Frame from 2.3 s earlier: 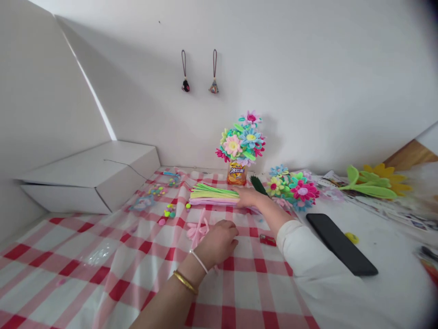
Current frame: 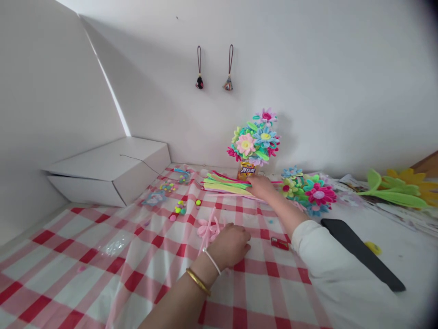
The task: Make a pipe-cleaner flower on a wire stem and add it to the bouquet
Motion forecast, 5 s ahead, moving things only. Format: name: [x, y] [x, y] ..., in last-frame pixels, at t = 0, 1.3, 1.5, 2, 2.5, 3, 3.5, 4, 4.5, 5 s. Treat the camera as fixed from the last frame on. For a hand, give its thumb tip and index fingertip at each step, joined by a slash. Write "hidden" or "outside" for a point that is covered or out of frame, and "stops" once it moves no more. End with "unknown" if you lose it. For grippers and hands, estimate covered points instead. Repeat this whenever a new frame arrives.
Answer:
hot pink pipe cleaner: hidden [238, 238] [252, 230] [288, 235] [332, 246] [270, 239] [354, 283] [350, 278] [358, 295] [375, 318]
bundle of multicolored pipe cleaners: [230, 186] [241, 191] stops
left hand: [247, 246]/[245, 247] [206, 195]/[208, 196] [223, 215]/[227, 216] [250, 236]/[251, 239] [264, 262]/[261, 259] [270, 240]/[263, 241] [274, 247]/[269, 245] [270, 242]/[265, 246] [268, 237]/[265, 244] [266, 241]/[262, 244]
right hand: [246, 188]/[248, 182] [253, 241]/[251, 242] [269, 235]/[263, 237] [285, 236]/[279, 221] [280, 243]/[274, 251] [282, 242]/[275, 246] [278, 240]/[269, 241] stops

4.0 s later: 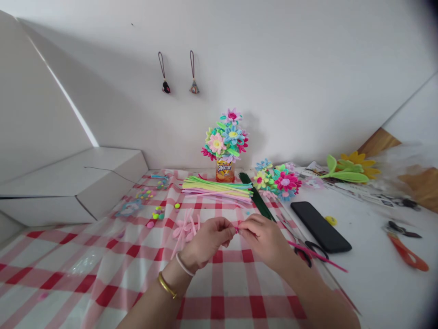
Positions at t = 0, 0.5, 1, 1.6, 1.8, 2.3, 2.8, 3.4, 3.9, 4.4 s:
hot pink pipe cleaner: [298, 247] [304, 259] [316, 274] [308, 261] [309, 264] [316, 273] [236, 224] [304, 254] [291, 237] [303, 266]
left hand: [237, 230]/[233, 234] [235, 226]/[234, 232] [235, 230]/[232, 233] [234, 236]/[234, 240] [233, 240]/[233, 243] [233, 240]/[234, 243] [236, 226]/[236, 231] [237, 224]/[236, 232] [231, 250]/[234, 254] [233, 227]/[237, 231]
right hand: [243, 227]/[236, 229] [243, 226]/[236, 227] [243, 228]/[236, 230] [241, 232]/[238, 237] [240, 233]/[237, 239] [243, 234]/[237, 240] [242, 226]/[236, 228] [241, 226]/[235, 227] [241, 243]/[240, 252] [242, 225]/[236, 227]

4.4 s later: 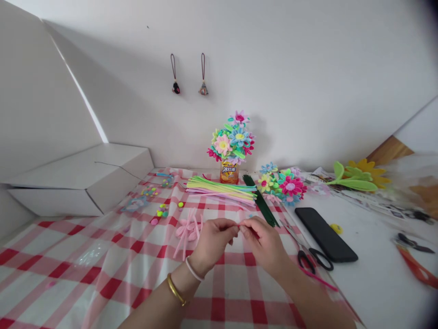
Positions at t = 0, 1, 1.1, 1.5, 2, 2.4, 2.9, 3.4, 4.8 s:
hot pink pipe cleaner: [308, 273] [306, 268] [309, 275] [300, 258] [240, 225] [241, 226] [241, 226] [238, 226] [230, 269]
left hand: [238, 229]/[241, 233] [237, 230]/[239, 232] [238, 228]/[239, 229] [234, 244]/[234, 252] [238, 224]/[239, 229] [237, 239]/[236, 248] [240, 229]/[243, 235] [235, 227]/[237, 231] [195, 226]/[194, 229]
right hand: [246, 227]/[240, 229] [244, 229]/[240, 230] [244, 227]/[241, 230] [243, 242]/[242, 249] [244, 227]/[242, 230] [244, 238]/[242, 245] [246, 229]/[243, 231] [243, 229]/[240, 231] [228, 253]/[227, 256]

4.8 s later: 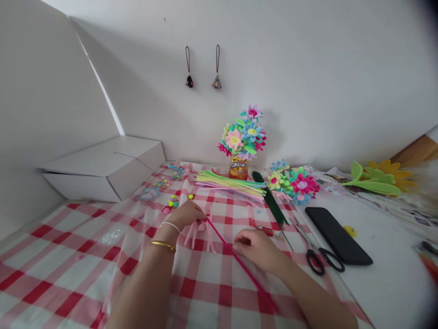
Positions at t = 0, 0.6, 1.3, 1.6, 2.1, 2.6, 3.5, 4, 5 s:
hot pink pipe cleaner: [238, 260] [246, 270] [280, 273] [287, 278] [290, 283] [247, 225] [246, 226] [248, 222] [300, 251]
left hand: [205, 217]/[204, 220] [227, 220]/[226, 225] [247, 234]/[251, 237] [244, 231]/[246, 239] [248, 220]/[249, 221] [244, 226]/[246, 233] [244, 227]/[248, 232] [248, 224]/[248, 223] [241, 234]/[243, 241]
right hand: [237, 245]/[235, 247] [236, 233]/[234, 231] [253, 239]/[252, 243] [252, 235]/[249, 240] [253, 220]/[251, 225] [252, 229]/[247, 233] [252, 227]/[247, 230] [254, 226]/[249, 231] [250, 234]/[247, 239]

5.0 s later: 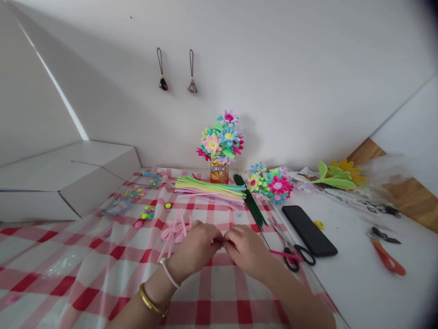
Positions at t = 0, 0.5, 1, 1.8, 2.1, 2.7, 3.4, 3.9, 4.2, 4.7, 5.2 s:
hot pink pipe cleaner: [275, 252] [225, 230] [224, 229] [224, 229] [225, 230] [223, 230] [223, 228] [223, 229] [223, 229] [226, 231] [229, 233]
left hand: [219, 242]/[221, 250] [226, 232]/[226, 232] [225, 230]/[224, 233] [222, 231]/[223, 233] [223, 229]/[222, 229] [224, 231]/[223, 232] [223, 230]/[222, 230] [219, 239]/[223, 244] [222, 230]/[221, 231] [226, 232]/[226, 236] [223, 238]/[222, 239]
right hand: [228, 241]/[225, 247] [231, 229]/[227, 230] [230, 230]/[225, 229] [231, 230]/[225, 229] [229, 230]/[226, 232] [228, 230]/[225, 230] [230, 231]/[226, 232] [228, 239]/[223, 244] [228, 230]/[224, 231] [233, 230]/[229, 233] [229, 232]/[225, 234]

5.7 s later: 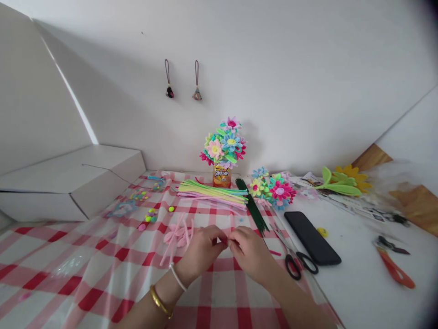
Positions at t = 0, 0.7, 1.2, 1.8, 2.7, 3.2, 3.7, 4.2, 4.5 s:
hot pink pipe cleaner: [272, 253] [225, 236] [225, 244] [227, 242] [225, 239] [224, 238] [224, 236] [226, 245] [224, 236]
left hand: [226, 243]/[229, 245] [230, 242]/[226, 239] [224, 242]/[226, 251] [226, 241]/[231, 242] [224, 244]/[225, 251] [225, 237]/[224, 237] [224, 237]/[223, 239] [224, 245]/[227, 251] [225, 238]/[221, 239]
right hand: [233, 241]/[229, 247] [234, 237]/[232, 241] [231, 240]/[225, 242] [234, 242]/[230, 246] [231, 244]/[228, 250] [232, 236]/[228, 237] [231, 236]/[226, 234] [231, 243]/[229, 251] [231, 237]/[226, 236]

